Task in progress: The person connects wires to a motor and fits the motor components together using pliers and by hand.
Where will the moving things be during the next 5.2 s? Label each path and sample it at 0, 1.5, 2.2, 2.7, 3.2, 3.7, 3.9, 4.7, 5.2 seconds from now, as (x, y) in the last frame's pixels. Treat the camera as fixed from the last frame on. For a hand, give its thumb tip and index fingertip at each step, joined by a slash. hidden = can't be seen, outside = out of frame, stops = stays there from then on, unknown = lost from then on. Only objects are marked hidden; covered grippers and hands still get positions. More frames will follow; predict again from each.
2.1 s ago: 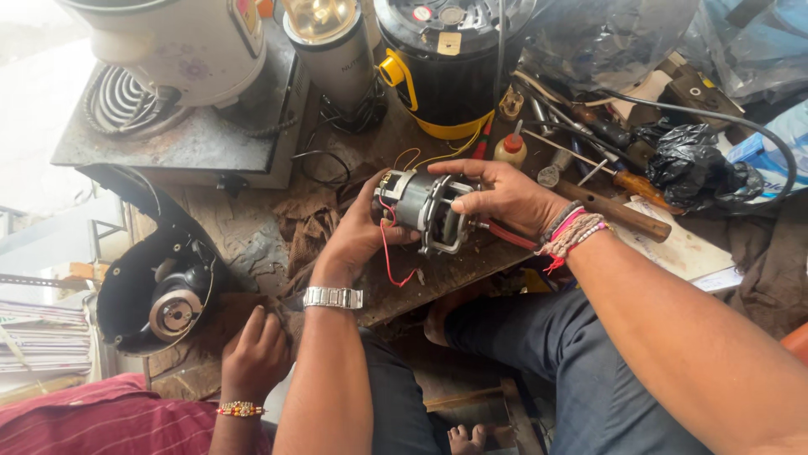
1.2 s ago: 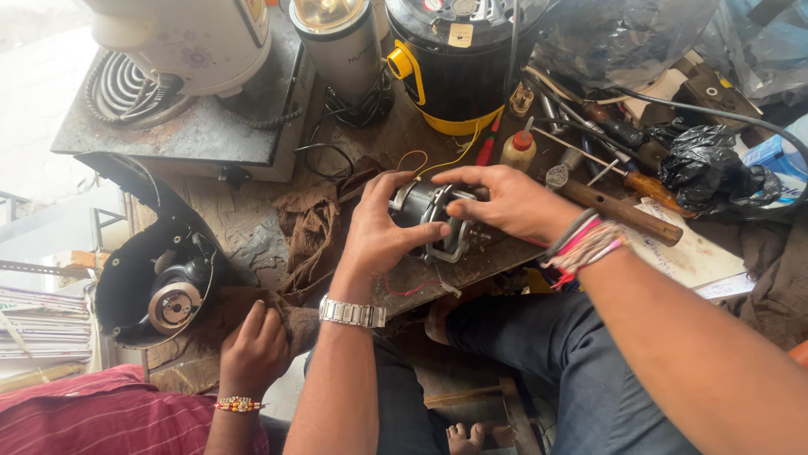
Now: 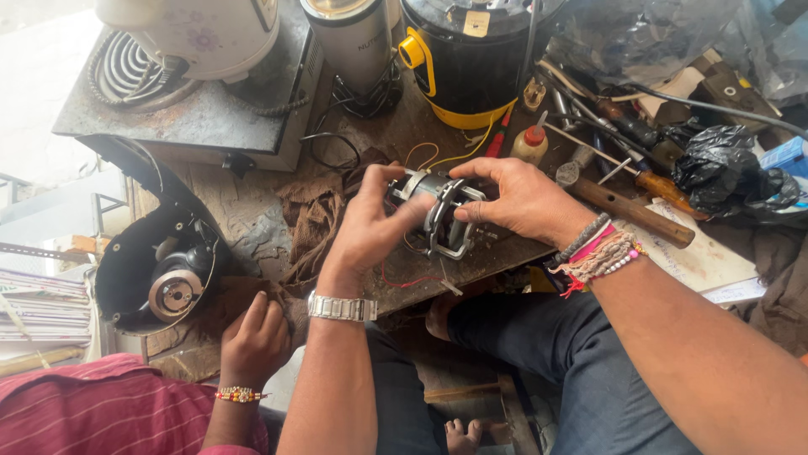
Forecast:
small electric motor with metal bracket and wires: (437, 207) (424, 199) (422, 198) (427, 196) (427, 191) (426, 195) (426, 195) (429, 207) (428, 203)
left hand: (430, 203)/(401, 176) (419, 195)/(392, 167) (435, 203)/(401, 167) (438, 205)/(402, 168) (439, 202)/(403, 166) (440, 204)/(404, 167) (440, 205)/(404, 168) (427, 185)/(406, 174) (440, 202)/(406, 173)
right hand: (456, 219)/(451, 179) (463, 205)/(470, 152) (449, 194)/(452, 186) (449, 197)/(462, 184) (445, 193)/(453, 180) (448, 198)/(457, 185) (451, 196)/(459, 187) (428, 251)/(461, 162) (429, 254)/(464, 163)

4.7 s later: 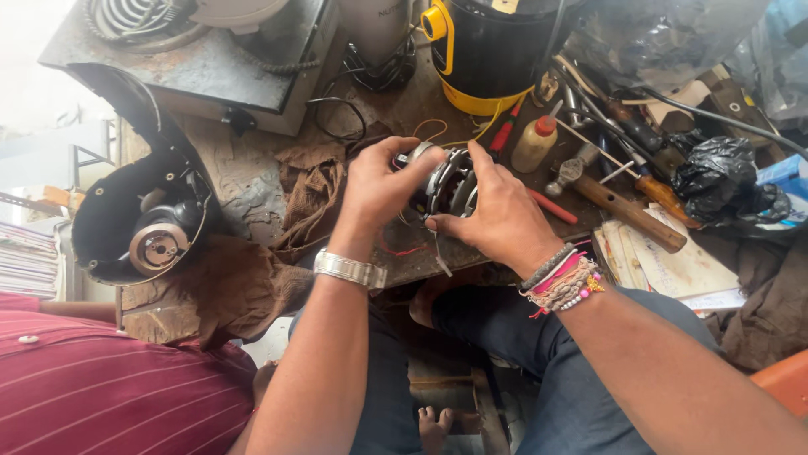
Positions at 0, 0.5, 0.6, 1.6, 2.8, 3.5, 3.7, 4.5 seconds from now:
small electric motor with metal bracket and wires: (438, 181) (438, 177) (439, 176) (448, 158) (441, 153) stops
left hand: (440, 156)/(417, 144) (451, 176)/(418, 144) (456, 185)/(418, 143) (456, 166)/(421, 115) stops
right hand: (432, 226)/(477, 138) (433, 230)/(480, 139) (433, 230)/(481, 139) (462, 212)/(496, 123) (468, 162)/(480, 154) stops

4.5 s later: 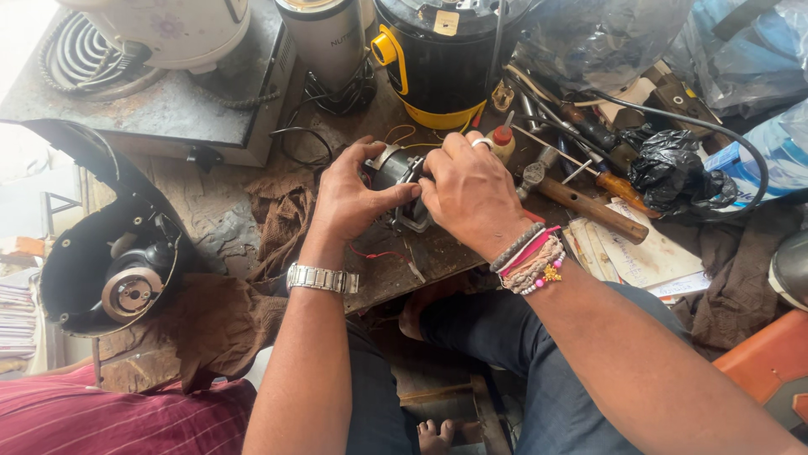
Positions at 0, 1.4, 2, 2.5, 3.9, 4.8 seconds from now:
right hand: (425, 185)/(436, 175) (422, 185)/(434, 176) (414, 217)/(452, 139) (417, 209)/(450, 142) (427, 195)/(452, 133) (419, 183)/(433, 176)

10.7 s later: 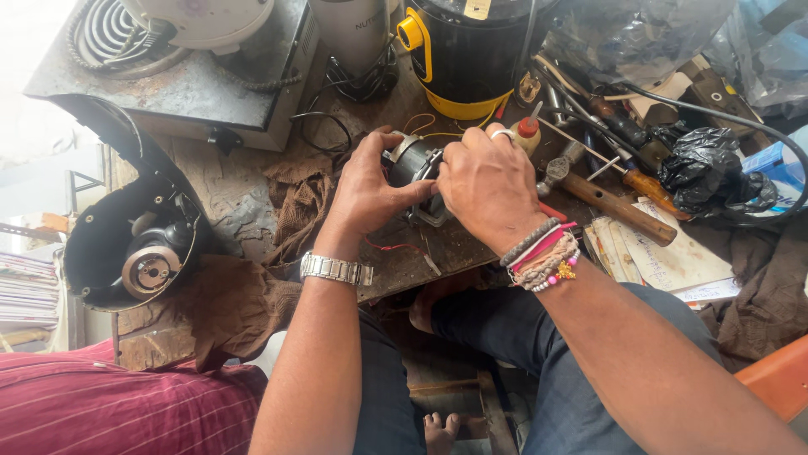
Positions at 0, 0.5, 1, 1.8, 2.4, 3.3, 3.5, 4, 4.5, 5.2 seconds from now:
right hand: (441, 165)/(456, 167) (439, 169)/(454, 165) (442, 169)/(454, 166) (438, 168)/(453, 163) (437, 168)/(451, 162) (439, 167)/(454, 163) (440, 170)/(453, 161) (451, 155)/(459, 153) (474, 183)/(482, 158) (472, 195)/(470, 165)

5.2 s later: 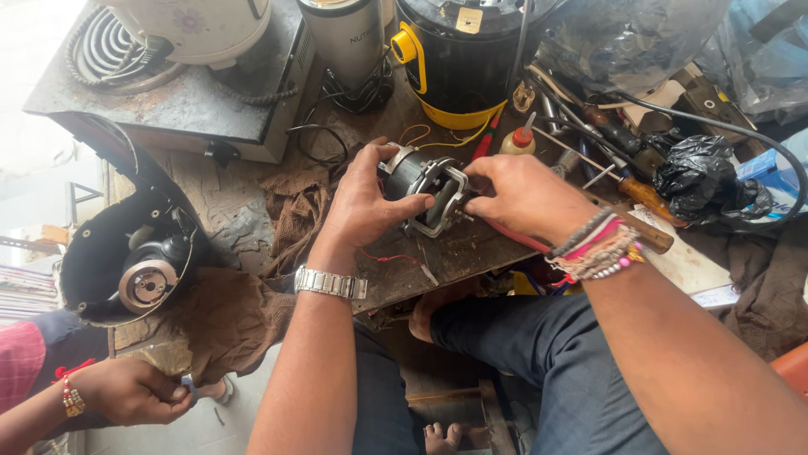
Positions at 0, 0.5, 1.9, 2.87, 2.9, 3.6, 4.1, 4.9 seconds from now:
right hand: (470, 208)/(468, 178) (423, 189)/(439, 183) (434, 185)/(450, 179) (435, 185)/(448, 180) (435, 184)/(447, 180) (435, 189)/(451, 181) (444, 163)/(447, 147) (427, 157)/(414, 148)

